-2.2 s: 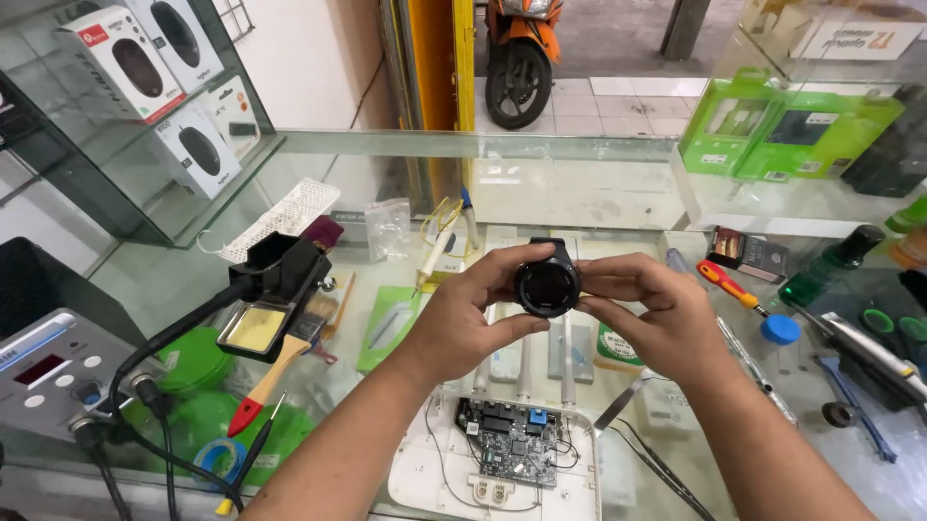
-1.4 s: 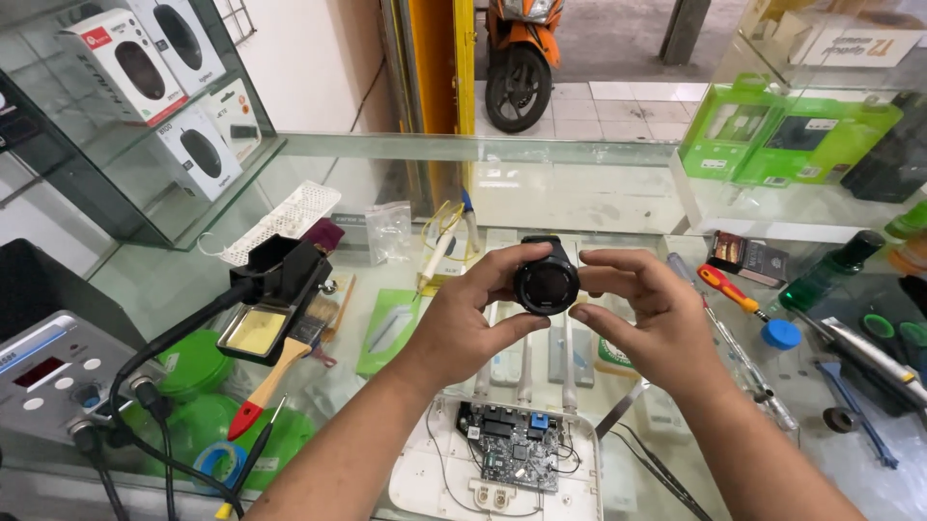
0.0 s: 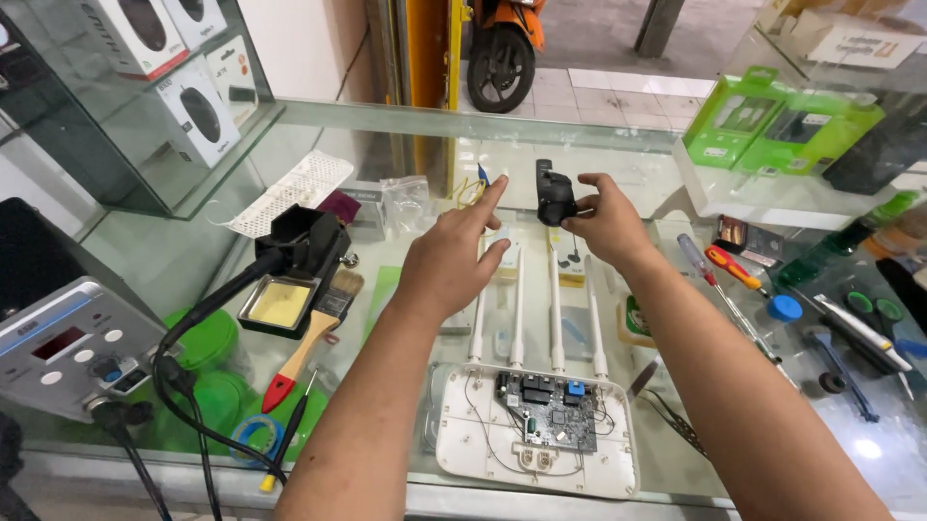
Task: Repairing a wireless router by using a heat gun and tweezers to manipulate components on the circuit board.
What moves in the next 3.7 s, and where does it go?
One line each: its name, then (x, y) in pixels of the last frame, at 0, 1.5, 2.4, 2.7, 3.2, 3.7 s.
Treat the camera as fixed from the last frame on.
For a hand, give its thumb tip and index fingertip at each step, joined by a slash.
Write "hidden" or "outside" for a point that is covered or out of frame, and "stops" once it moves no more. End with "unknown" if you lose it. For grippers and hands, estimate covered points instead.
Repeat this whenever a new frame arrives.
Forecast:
left hand: (503, 245)/(504, 178) (503, 219)/(507, 214) (389, 393)/(399, 399) (401, 389)/(401, 398) (375, 398)/(380, 403) (418, 404)/(422, 410)
right hand: (566, 222)/(581, 181) (707, 252)/(699, 230) (748, 457)/(734, 437) outside outside (738, 485)/(739, 449)

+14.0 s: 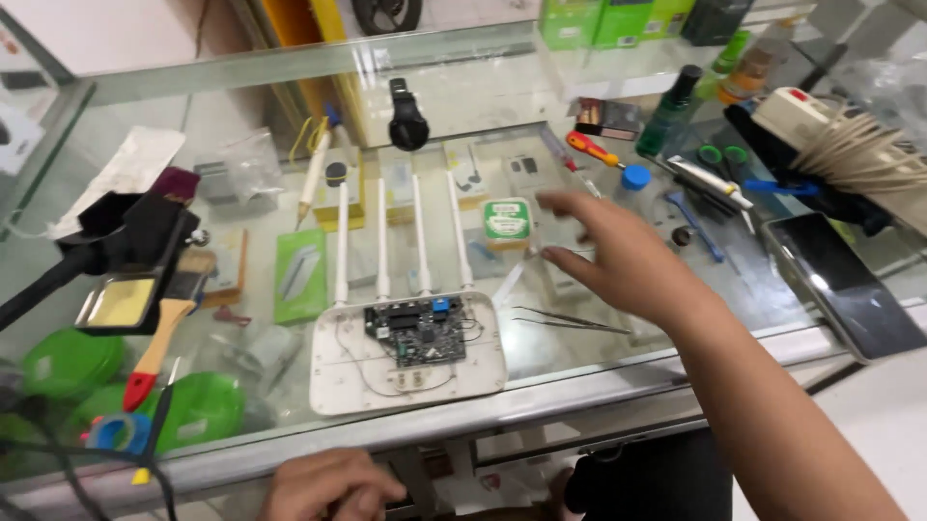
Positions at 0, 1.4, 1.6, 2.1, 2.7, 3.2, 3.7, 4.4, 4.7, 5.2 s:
small tub of yellow flux paste: (507, 230) (611, 503) (610, 484) (632, 486) (633, 491) (560, 323) (509, 319) (500, 324) (499, 325) (488, 333)
square white lid with green label: (505, 219) (614, 439) (530, 308) (492, 243) stops
flat metal spatula: (513, 278) (513, 278) (513, 278) (513, 278) (533, 257) (324, 269) (398, 368) (468, 351) (471, 348) (447, 371)
left hand: (375, 485)/(398, 495) (597, 429)/(587, 439) (520, 283)/(523, 286) (497, 289)/(487, 291) (517, 233)/(506, 247) (306, 303)/(315, 269) (422, 380)/(439, 361) (471, 383)/(478, 367) (473, 380)/(478, 368) (480, 385)/(484, 372)
right hand: (547, 255)/(538, 204) (607, 433)/(561, 461) (631, 434)/(573, 459) (659, 442)/(599, 457) (665, 447)/(603, 460) (568, 352)/(560, 290) (496, 358)/(503, 291) (504, 360)/(499, 286) (507, 360)/(498, 286) (500, 363)/(485, 288)

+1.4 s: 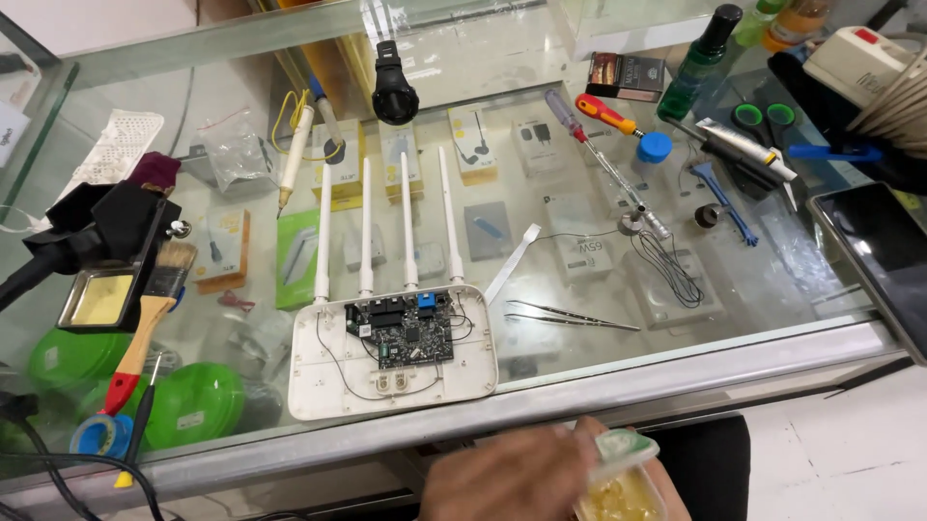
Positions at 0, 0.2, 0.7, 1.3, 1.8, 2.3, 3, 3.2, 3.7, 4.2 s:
small tub of yellow flux paste: (620, 496) (616, 487) (643, 487) (643, 493) (564, 313) (504, 309) (497, 311) (496, 312) (483, 321) (579, 271)
square white lid with green label: (620, 450) (533, 291) (497, 214) stops
flat metal spatula: (511, 263) (511, 263) (511, 263) (532, 238) (264, 267) (349, 388) (442, 359) (444, 357) (413, 387) (279, 372)
left hand: (597, 447)/(585, 457) (515, 268)/(521, 270) (499, 268)/(489, 269) (518, 206)/(506, 221) (261, 300)/(279, 257) (389, 392)/(411, 368) (453, 389)/(459, 372) (454, 387)/(459, 373) (459, 396)/(465, 379) (293, 363)/(320, 353)
right hand: (619, 422)/(567, 450) (644, 434)/(577, 456) (675, 441)/(607, 453) (682, 447)/(611, 457) (572, 346)/(565, 274) (489, 353)/(498, 276) (502, 351)/(497, 267) (504, 351)/(495, 268) (496, 355)/(480, 270) (552, 317)/(587, 237)

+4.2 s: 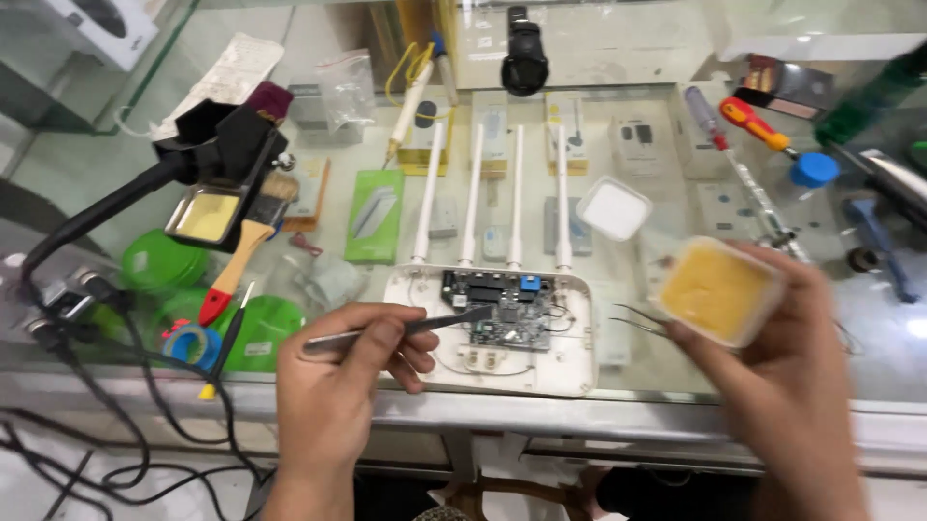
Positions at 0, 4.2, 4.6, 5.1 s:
flat metal spatula: (403, 329) (508, 373) stops
left hand: (404, 321)/(425, 316) (531, 353)/(517, 344) (542, 360)/(525, 349) (534, 362)/(520, 353)
right hand: (672, 333)/(734, 255) (707, 324)/(754, 250) stops

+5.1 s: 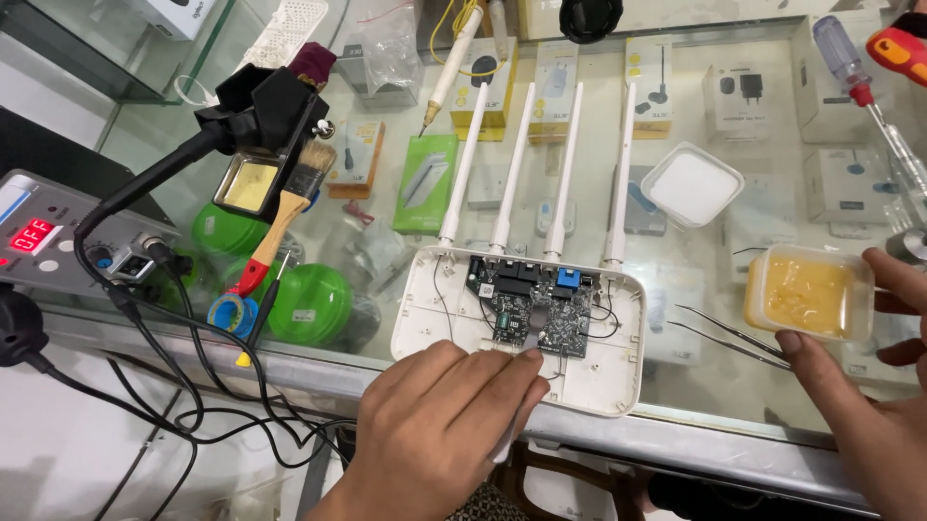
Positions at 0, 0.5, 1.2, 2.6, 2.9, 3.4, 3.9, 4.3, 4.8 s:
small tub of yellow flux paste: (808, 292) (794, 344) (784, 359) (764, 365) (784, 356) (793, 343) (830, 326) (837, 329) (829, 328)
flat metal spatula: (521, 385) (663, 451) (780, 444) (711, 439) (531, 386) (450, 246) (508, 235) (527, 243) (533, 246)
left hand: (544, 378)/(531, 363) (653, 483)/(652, 454) (815, 488)/(786, 451) (777, 466)/(775, 444) (548, 385)/(565, 373) (442, 238)/(453, 235) (518, 201)/(527, 245) (541, 215)/(541, 258) (544, 223)/(551, 262)
right hand: (791, 339)/(879, 249) (775, 391)/(865, 298) (775, 397)/(836, 328) (787, 398)/(800, 338) (772, 408)/(840, 315) (781, 394)/(850, 281) (791, 372)/(867, 274) (803, 372)/(811, 325) (794, 374)/(834, 292)

